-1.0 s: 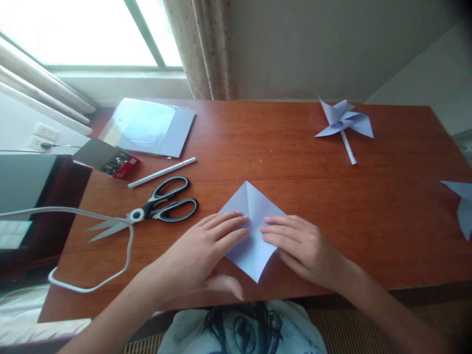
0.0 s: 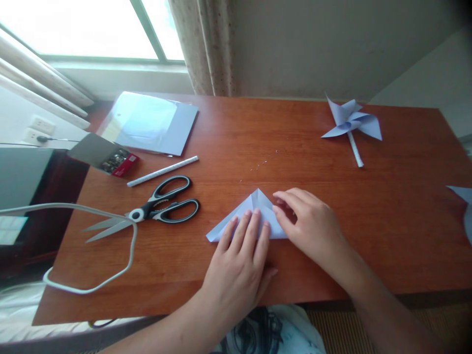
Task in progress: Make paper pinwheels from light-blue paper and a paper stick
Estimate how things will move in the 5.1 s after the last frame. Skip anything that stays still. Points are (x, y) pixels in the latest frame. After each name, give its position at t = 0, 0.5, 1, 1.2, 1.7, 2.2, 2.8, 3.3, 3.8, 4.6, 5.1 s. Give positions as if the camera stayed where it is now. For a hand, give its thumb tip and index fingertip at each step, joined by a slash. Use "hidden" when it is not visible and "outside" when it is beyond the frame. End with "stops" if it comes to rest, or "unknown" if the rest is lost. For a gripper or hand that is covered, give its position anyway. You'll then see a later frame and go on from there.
light-blue paper square: (255, 216) (256, 216) (258, 218) (257, 227) (254, 232) (255, 233) (255, 234) (268, 221) (251, 216) stops
left hand: (274, 266)/(268, 225) (278, 267)/(275, 224) (273, 259)/(274, 225) (249, 212)/(250, 193) (254, 210)/(253, 216) (253, 210)/(251, 217) (253, 210)/(251, 218) (266, 229)/(265, 213) (274, 255)/(267, 219) (291, 290)/(268, 225) (293, 310)/(288, 234)
right hand: (277, 207)/(272, 200) (266, 194)/(260, 192) (261, 196)/(258, 199) (257, 202)/(253, 205) (257, 207)/(256, 208) (256, 206)/(253, 210) (256, 206)/(254, 210) (259, 195)/(256, 200) (258, 191)/(258, 198) (257, 188)/(261, 190) (256, 188)/(260, 189)

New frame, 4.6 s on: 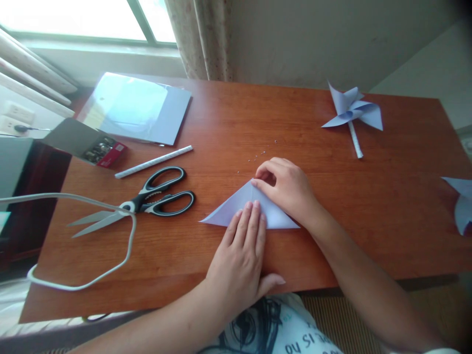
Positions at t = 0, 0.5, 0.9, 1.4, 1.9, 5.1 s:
light-blue paper square: (250, 208) (249, 208) (250, 208) (249, 208) (250, 208) (261, 206)
left hand: (288, 280)/(266, 217) (290, 299)/(286, 226) (300, 307)/(288, 228) (313, 302)/(300, 229) (307, 290)/(287, 226) (247, 231)/(255, 219)
right hand: (254, 180)/(258, 182) (254, 180)/(258, 181) (254, 179)/(258, 181) (252, 180)/(258, 180) (304, 240)/(287, 226) (323, 210)/(317, 204)

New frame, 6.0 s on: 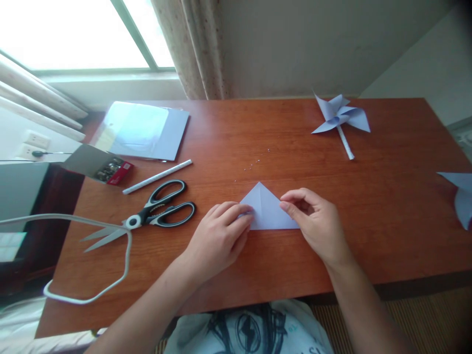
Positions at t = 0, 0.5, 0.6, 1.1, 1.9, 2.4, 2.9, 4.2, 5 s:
light-blue paper square: (262, 210) (261, 210) (261, 211) (261, 210) (262, 210) (260, 215) (274, 204) (252, 204) (254, 203)
left hand: (246, 228)/(254, 222) (246, 228)/(255, 223) (246, 228)/(255, 223) (246, 229)/(254, 225) (245, 229)/(256, 224) (249, 237)/(260, 235) (224, 204)/(227, 199) (226, 205)/(231, 203) (229, 208)/(233, 204)
right hand: (279, 203)/(281, 204) (279, 200)/(282, 189) (278, 201)/(283, 190) (281, 205)/(282, 198) (278, 196)/(277, 191) (268, 196)/(269, 199) (315, 207)/(316, 203) (280, 265)/(279, 263) (276, 216)/(273, 201)

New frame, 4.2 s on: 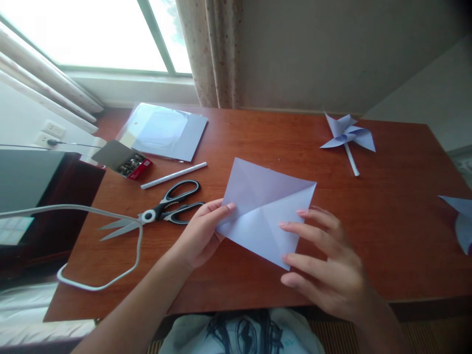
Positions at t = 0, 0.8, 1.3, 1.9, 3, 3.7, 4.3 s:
light-blue paper square: (264, 208) (265, 208) (246, 215) (257, 226) (267, 252) (243, 208) (243, 204)
left hand: (240, 208)/(244, 206) (242, 210)/(246, 207) (230, 192)/(251, 202) (260, 225)/(261, 218) (262, 251)/(258, 255) (242, 209)/(238, 209) (234, 200)/(237, 203)
right hand: (289, 269)/(288, 266) (286, 222)/(282, 208) (252, 253)/(250, 217) (268, 221)/(269, 224) (271, 189)/(269, 192) (265, 222)/(264, 232) (262, 233)/(266, 199)

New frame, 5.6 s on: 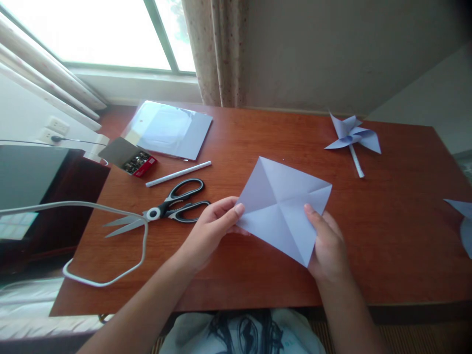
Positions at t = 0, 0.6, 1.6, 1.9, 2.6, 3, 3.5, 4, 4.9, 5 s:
light-blue paper square: (280, 204) (265, 205) (141, 182) (163, 217) (157, 164) (253, 166) (255, 177) (250, 177) (258, 195) (257, 196)
black-and-white scissors: (160, 210) (160, 210) (160, 210) (202, 211) (280, 212) (384, 137) (319, 144) (290, 155) (279, 159) (279, 159)
left hand: (247, 206)/(255, 206) (256, 220)/(256, 207) (183, 201)/(184, 232) (196, 213)/(208, 210) (210, 196)/(188, 178) (256, 184)/(245, 171) (254, 188)/(246, 177) (258, 194)/(254, 188) (267, 211)/(270, 210) (268, 212)/(271, 204)
right hand: (306, 204)/(298, 203) (285, 213)/(279, 210) (192, 202)/(183, 199) (197, 215)/(197, 212) (293, 251)/(285, 229) (339, 173)/(330, 175) (293, 166)/(307, 168) (284, 176)/(299, 154) (280, 180)/(290, 158) (279, 180)/(290, 158)

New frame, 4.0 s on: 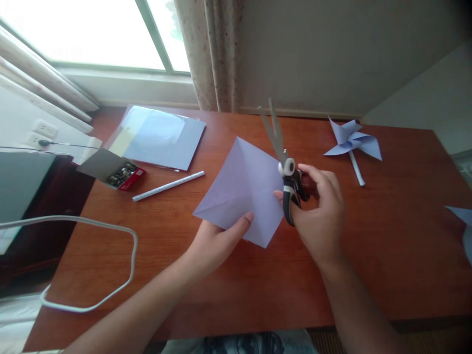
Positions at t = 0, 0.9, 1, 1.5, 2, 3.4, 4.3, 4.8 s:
light-blue paper square: (245, 192) (253, 211) (253, 213) (256, 202) (224, 170) (227, 166) (226, 164) (275, 201)
black-and-white scissors: (288, 172) (276, 176) (276, 176) (290, 171) (316, 172) (302, 174) (302, 171) (297, 154)
left hand: (253, 211)/(249, 202) (263, 230)/(267, 227) (264, 230)/(268, 220) (257, 215)/(254, 212) (233, 192)/(228, 194) (230, 187)/(234, 208) (241, 196)/(239, 217) (270, 235)/(268, 237)
right hand: (281, 189)/(297, 166) (278, 194)/(288, 171) (276, 194)/(288, 171) (280, 192)/(300, 167) (313, 195)/(297, 179) (294, 192)/(284, 183) (292, 194)/(288, 180) (289, 196)/(280, 194)

